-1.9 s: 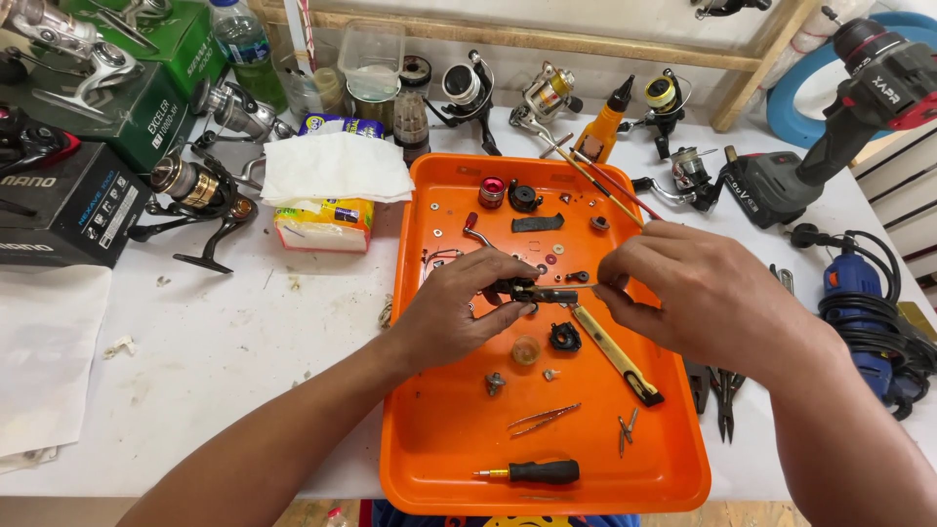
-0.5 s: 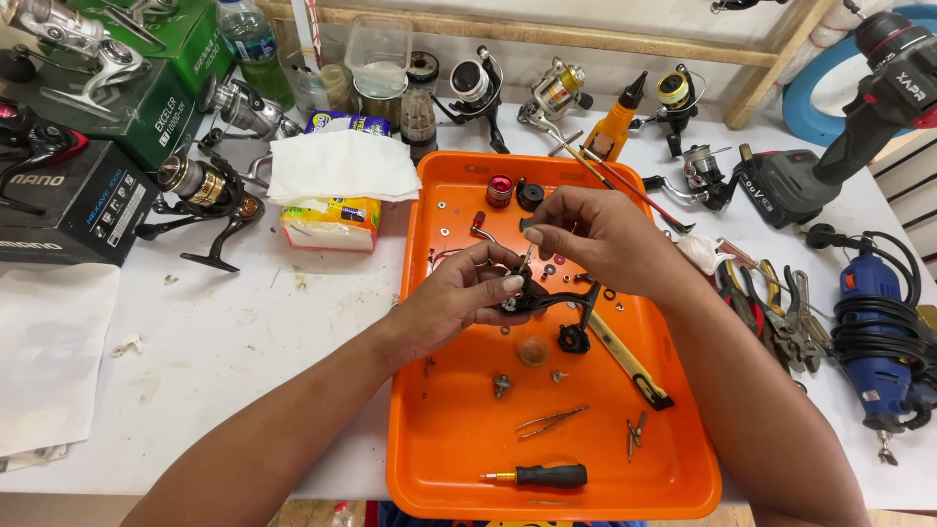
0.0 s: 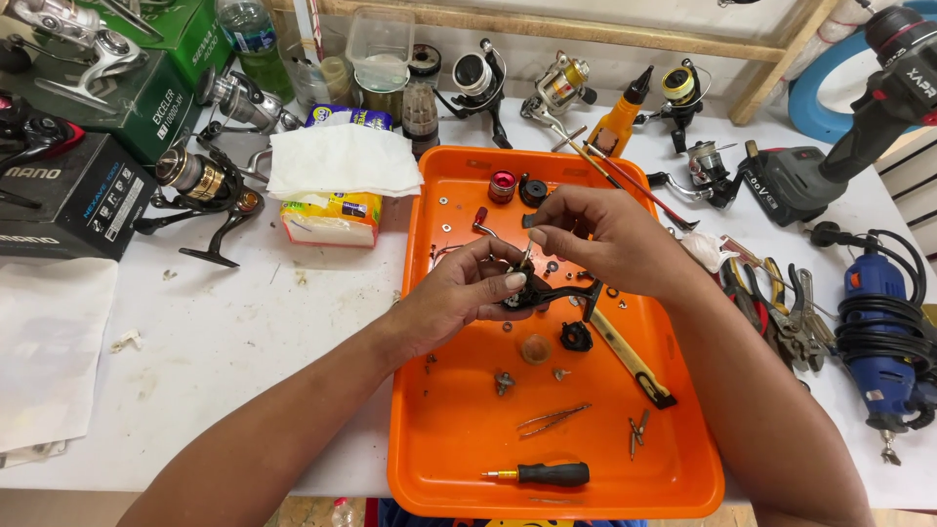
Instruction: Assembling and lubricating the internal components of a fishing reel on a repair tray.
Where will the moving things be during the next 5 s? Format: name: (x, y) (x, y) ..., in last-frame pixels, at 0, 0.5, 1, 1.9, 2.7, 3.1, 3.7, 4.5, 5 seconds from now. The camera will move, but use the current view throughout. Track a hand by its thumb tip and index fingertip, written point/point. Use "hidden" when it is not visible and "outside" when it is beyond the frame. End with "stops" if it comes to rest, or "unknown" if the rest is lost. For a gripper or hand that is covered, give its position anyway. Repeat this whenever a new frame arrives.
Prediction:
thin metal reel shaft: (527, 255) (530, 259) (532, 263) (539, 267) (546, 256) (542, 261) (541, 262) (537, 268) (537, 272)
left hand: (525, 279)/(531, 262) (524, 286)/(530, 265) (527, 290)/(534, 269) (529, 293)/(537, 269) (512, 307)/(535, 262) (508, 310)/(534, 263) (509, 308)/(537, 263) (509, 314)/(540, 264) (513, 320)/(546, 268)
right hand: (535, 238)/(535, 235) (532, 244)/(533, 241) (537, 245)/(535, 244) (551, 254)/(548, 256) (555, 241)/(547, 241) (551, 248)/(541, 245) (552, 248)/(544, 248) (545, 256)/(538, 256) (544, 257)/(538, 254)

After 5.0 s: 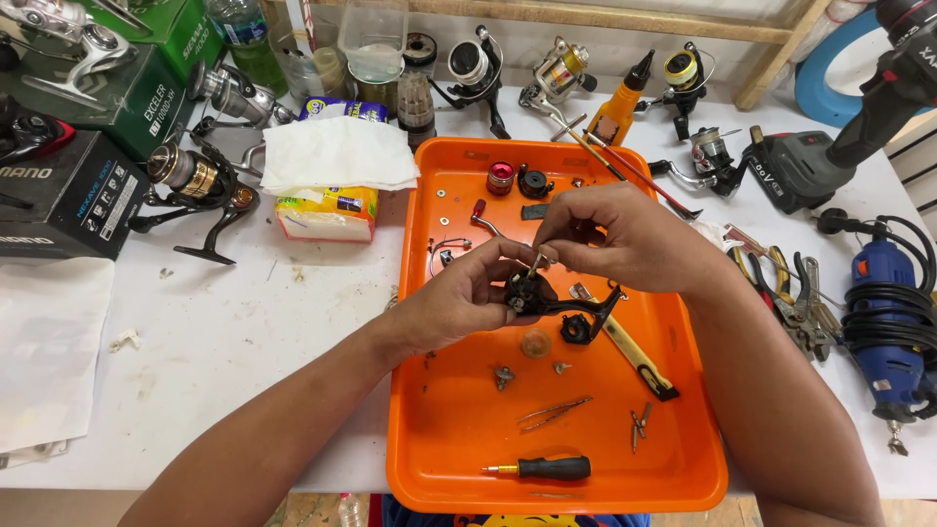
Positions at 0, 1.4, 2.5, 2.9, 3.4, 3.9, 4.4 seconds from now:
black fishing reel body: (530, 296) (527, 286) (520, 272) (502, 258) (495, 254) stops
thin metal reel shaft: (534, 265) (532, 255) (521, 235) (496, 214) (487, 210) (482, 208) (480, 214)
left hand: (511, 314)/(544, 260) (508, 306)/(534, 251) (507, 276)/(523, 242) (487, 226)/(500, 225) (480, 222)/(491, 220) (475, 224)/(482, 222) (478, 229)/(479, 228)
right hand: (541, 250)/(535, 247) (541, 240)/(529, 233) (558, 200)/(546, 191) (584, 182)/(585, 202) (594, 203)/(599, 190) (644, 206)/(644, 207) (609, 290)/(620, 283)

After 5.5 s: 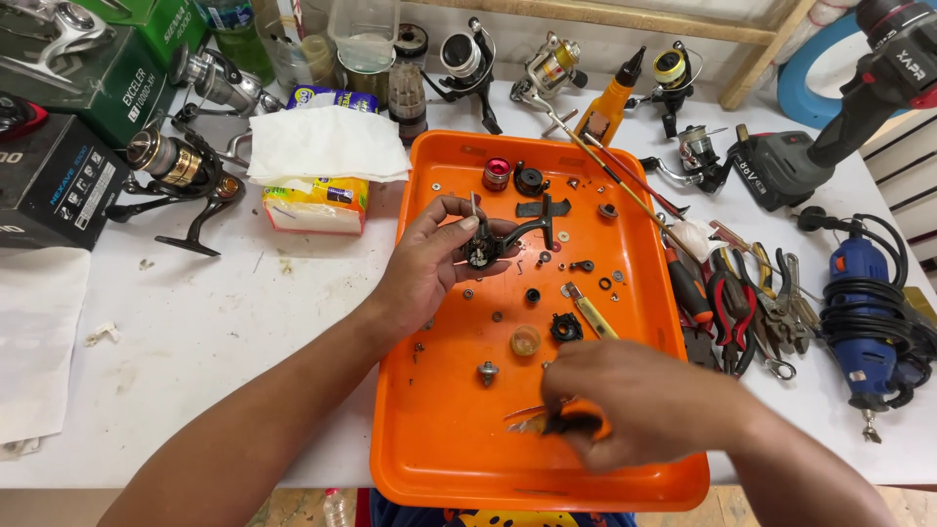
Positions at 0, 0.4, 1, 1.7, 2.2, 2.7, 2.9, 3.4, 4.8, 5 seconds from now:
black fishing reel body: (485, 249) (484, 247) (483, 251) (481, 258) (484, 264) (474, 264) (473, 263) (476, 257) (486, 269) (487, 270)
small screwdriver with black handle and gold collar: (562, 423) (646, 284) (628, 289) (639, 274) (587, 248) (554, 264) (545, 281) (542, 296) (572, 283) (575, 287)
left hand: (472, 219)/(470, 218) (473, 218)/(476, 214) (473, 221)/(476, 217) (470, 229)/(476, 225) (499, 249)/(500, 238) (502, 246)/(503, 241) (499, 241)/(502, 238) (497, 240)/(499, 238) (511, 266)/(513, 277) (513, 271)/(513, 284)
right hand: (578, 437)/(559, 420) (661, 293)/(646, 275) (646, 291)/(631, 278) (644, 289)/(624, 267) (539, 254)/(534, 241) (514, 249)/(508, 238) (511, 250)/(504, 238) (521, 259)/(504, 240) (554, 294)/(529, 261) (558, 301)/(529, 265)

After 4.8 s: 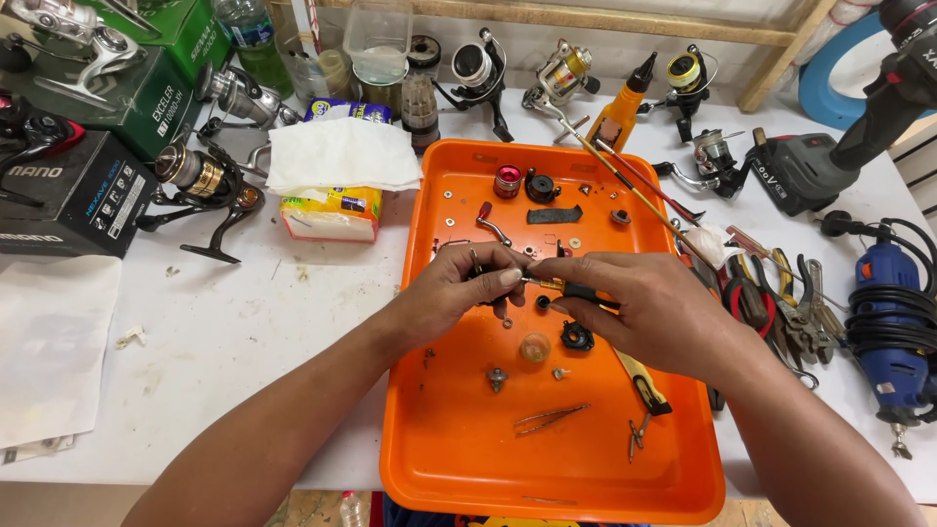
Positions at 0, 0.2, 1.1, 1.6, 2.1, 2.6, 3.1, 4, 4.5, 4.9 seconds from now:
small screwdriver with black handle and gold collar: (577, 291) (580, 295) (585, 305) (582, 299) (581, 296) (566, 309) (561, 314) (553, 315) (549, 314) (545, 309)
left hand: (517, 274)/(520, 284) (520, 279)/(520, 292) (525, 289)/(524, 300) (523, 281)/(527, 289) (519, 273)/(530, 279) (494, 300)/(536, 243) (491, 246)/(534, 239) (490, 244)/(533, 222) (491, 251)/(530, 229) (497, 252)/(535, 227)
right hand: (560, 302)/(535, 269) (564, 308)/(535, 273) (563, 320)/(526, 287) (565, 309)/(533, 280) (567, 299)/(535, 278) (545, 312)/(514, 286) (541, 318)/(515, 294) (530, 317)/(508, 295) (531, 317)/(512, 297) (520, 311)/(499, 288)

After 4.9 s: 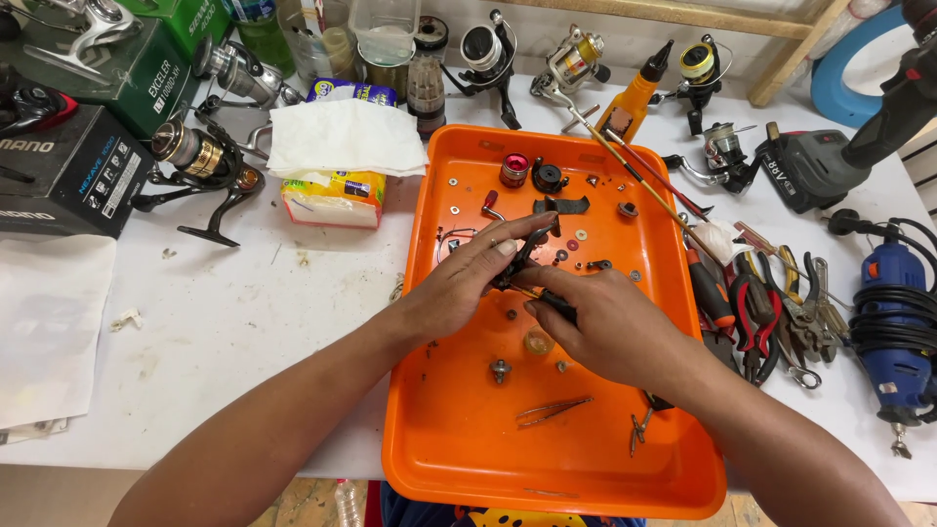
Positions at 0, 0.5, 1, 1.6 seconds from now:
right hand: (529, 303)/(507, 279) (540, 310)/(543, 291) stops

